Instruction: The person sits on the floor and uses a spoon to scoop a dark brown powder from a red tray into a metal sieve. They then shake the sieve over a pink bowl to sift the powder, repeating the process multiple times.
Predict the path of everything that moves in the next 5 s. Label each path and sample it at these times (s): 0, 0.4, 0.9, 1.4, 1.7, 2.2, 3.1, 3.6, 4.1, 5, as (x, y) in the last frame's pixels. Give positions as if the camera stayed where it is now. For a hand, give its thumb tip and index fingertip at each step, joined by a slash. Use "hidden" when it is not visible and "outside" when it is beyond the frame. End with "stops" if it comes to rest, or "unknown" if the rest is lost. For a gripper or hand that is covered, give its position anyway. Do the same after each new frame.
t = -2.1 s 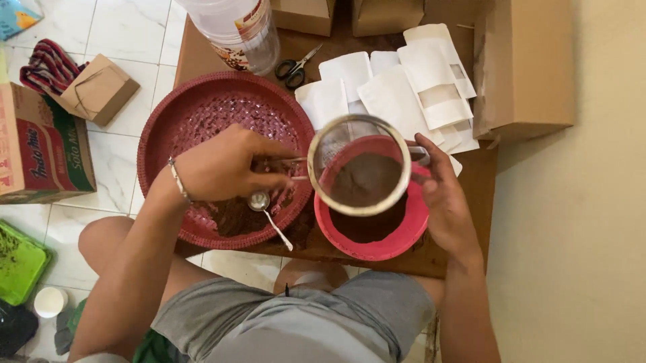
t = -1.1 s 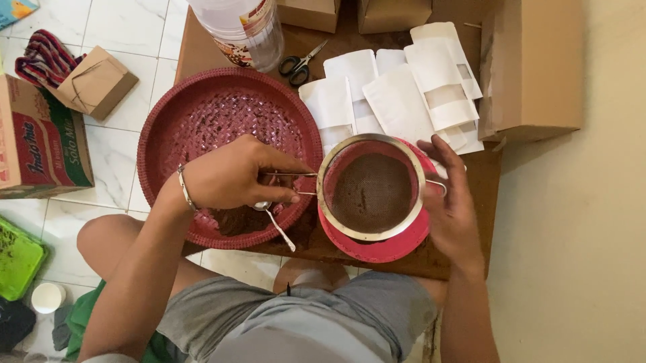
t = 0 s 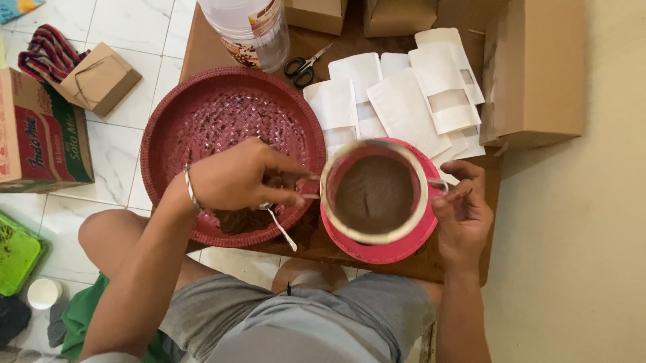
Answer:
round metal sieve: (373, 192) (373, 197) (305, 167) (207, 187) (201, 188) (201, 183) (208, 182) (228, 181) (221, 178) (233, 179)
metal spoon: (278, 222) (278, 222) (278, 222) (280, 230) (280, 230) (279, 227) (261, 204) (247, 186) (280, 217) (246, 187)
left hand: (300, 199)/(306, 182) (299, 205)/(307, 185) (247, 211)/(247, 184) (195, 238)/(191, 225) (194, 233)/(189, 223) (195, 230)/(194, 225) (200, 229)/(198, 221) (212, 229)/(213, 220) (208, 227)/(211, 217) (222, 231)/(221, 219)
right hand: (435, 197)/(445, 208) (439, 199)/(446, 207) (341, 280)/(339, 277) (306, 267)/(304, 268) (302, 260)/(301, 263) (300, 252)/(300, 264) (284, 227)/(274, 230) (276, 220)/(269, 197) (298, 249)/(297, 233) (273, 223)/(267, 195)

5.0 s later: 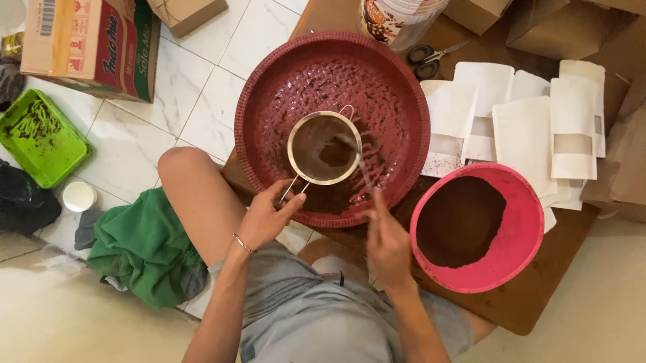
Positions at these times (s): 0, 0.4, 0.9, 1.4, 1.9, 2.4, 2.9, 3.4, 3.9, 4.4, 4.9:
round metal sieve: (324, 148) (321, 145) (278, 116) (287, 105) (275, 93) (275, 92) (277, 95) (274, 92) (277, 91) (282, 97) (280, 91)
metal spoon: (363, 169) (388, 183) (380, 157) (334, 181) (311, 133) (327, 109) (326, 173) (287, 153) (331, 132) (315, 175) (305, 151)
left hand: (300, 200)/(297, 185) (299, 197)/(295, 183) (264, 176)/(259, 161) (264, 158)/(262, 142) (256, 147)/(255, 135) (256, 145)/(255, 134) (257, 147)/(256, 135) (256, 144)/(256, 134) (258, 143)/(257, 133) stops
right hand: (378, 214)/(377, 183) (398, 227)/(393, 200) (385, 190)/(387, 165) (360, 208)/(345, 188) (333, 154)/(314, 132) (350, 138)/(338, 114) (366, 181)/(342, 169) (320, 174)/(303, 158) (358, 160)/(345, 142) (349, 186)/(332, 178) (340, 163)/(321, 154)

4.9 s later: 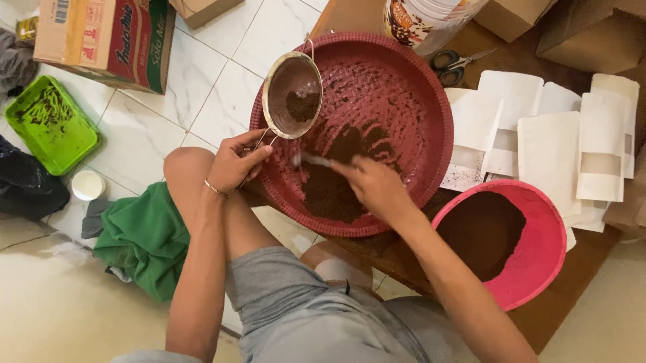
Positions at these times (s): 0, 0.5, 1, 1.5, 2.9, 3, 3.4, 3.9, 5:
round metal sieve: (293, 96) (298, 99) (300, 101) (302, 101) (304, 103) (304, 103) (305, 103) (303, 103) (309, 106)
metal spoon: (316, 160) (372, 116) (359, 135) (374, 146) (410, 156) (412, 150) (369, 189) (354, 194) (408, 171)
right hand: (351, 174)/(332, 163) (386, 148)/(378, 128) (384, 157)/(373, 140) (407, 169)/(393, 157) (425, 190)/(421, 170) (416, 186)/(415, 163) (395, 220)/(386, 201) (387, 224)/(369, 203) (415, 207)/(412, 187)

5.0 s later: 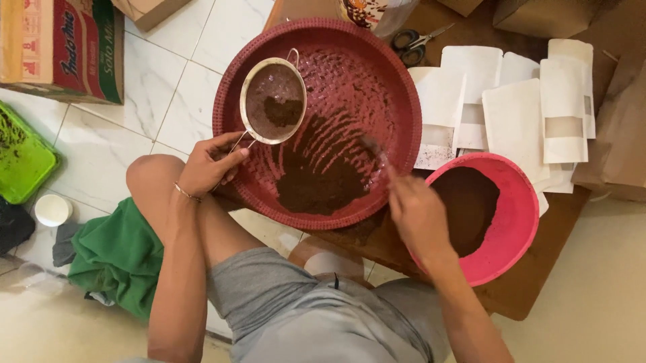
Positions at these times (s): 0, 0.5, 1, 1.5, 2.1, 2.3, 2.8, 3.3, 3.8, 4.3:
round metal sieve: (274, 101) (295, 115) (312, 116) (310, 114) (307, 121) (317, 123) (475, 169) (557, 187) (557, 184) (535, 199)
metal spoon: (380, 154) (392, 174) (367, 210) (361, 208) (363, 211) (367, 206) stops
left hand: (242, 153)/(246, 135) (254, 162)/(258, 143) (270, 161)/(278, 141) (271, 162)/(277, 136) (270, 167)/(270, 143) (278, 173)/(278, 148) (404, 201)/(413, 169) (484, 199)/(490, 172) (481, 198)/(486, 172) (466, 208)/(473, 177)
right hand: (391, 189)/(386, 169) (406, 206)/(398, 189) (379, 241)/(377, 224) (383, 239)/(375, 220) (365, 242)/(378, 211) (359, 266)/(384, 224) (548, 269)/(573, 229) outside outside (641, 226)/(644, 135)

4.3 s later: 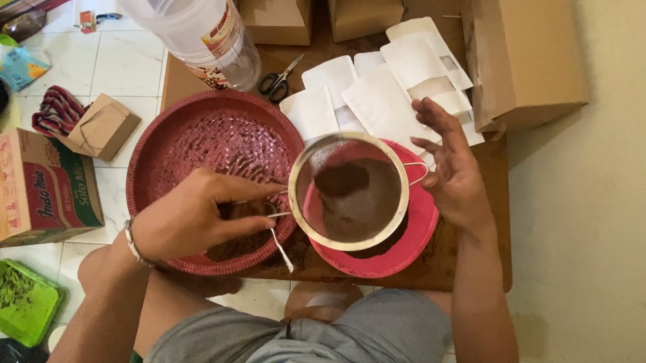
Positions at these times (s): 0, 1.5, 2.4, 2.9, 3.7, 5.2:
round metal sieve: (348, 192) (356, 204) (384, 196) (391, 183) (402, 192) (265, 186)
left hand: (269, 225)/(281, 194) (265, 235)/(288, 200) (290, 219)/(314, 186) (305, 206)/(320, 176) (313, 208)/(329, 179) (251, 246)/(242, 221)
right hand: (424, 184)/(425, 98) (426, 213)/(436, 109) (442, 206)/(461, 117) (456, 205)/(468, 115) (474, 210)/(477, 122) unknown

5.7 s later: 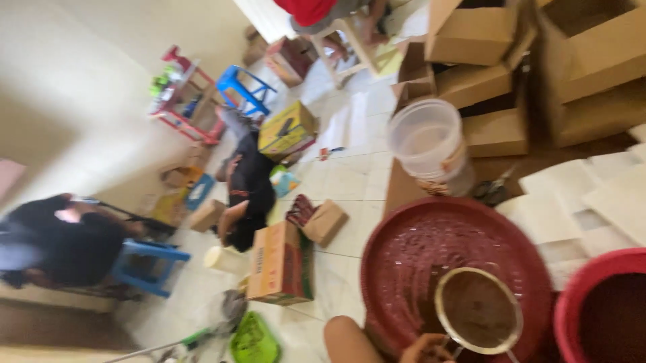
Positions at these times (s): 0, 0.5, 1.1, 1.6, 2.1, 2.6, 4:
round metal sieve: (478, 311) (397, 272) (386, 267) (392, 287) (400, 295) (372, 269) (367, 262)
metal spoon: (520, 358) (520, 358) (520, 358) outside (395, 326) (417, 322) (389, 313)
left hand: outside/(444, 339) (376, 325)/(373, 301) (373, 318)/(368, 297) (370, 325)/(365, 311) (374, 332)/(374, 320) (359, 312)/(354, 300) (355, 306)/(351, 293)

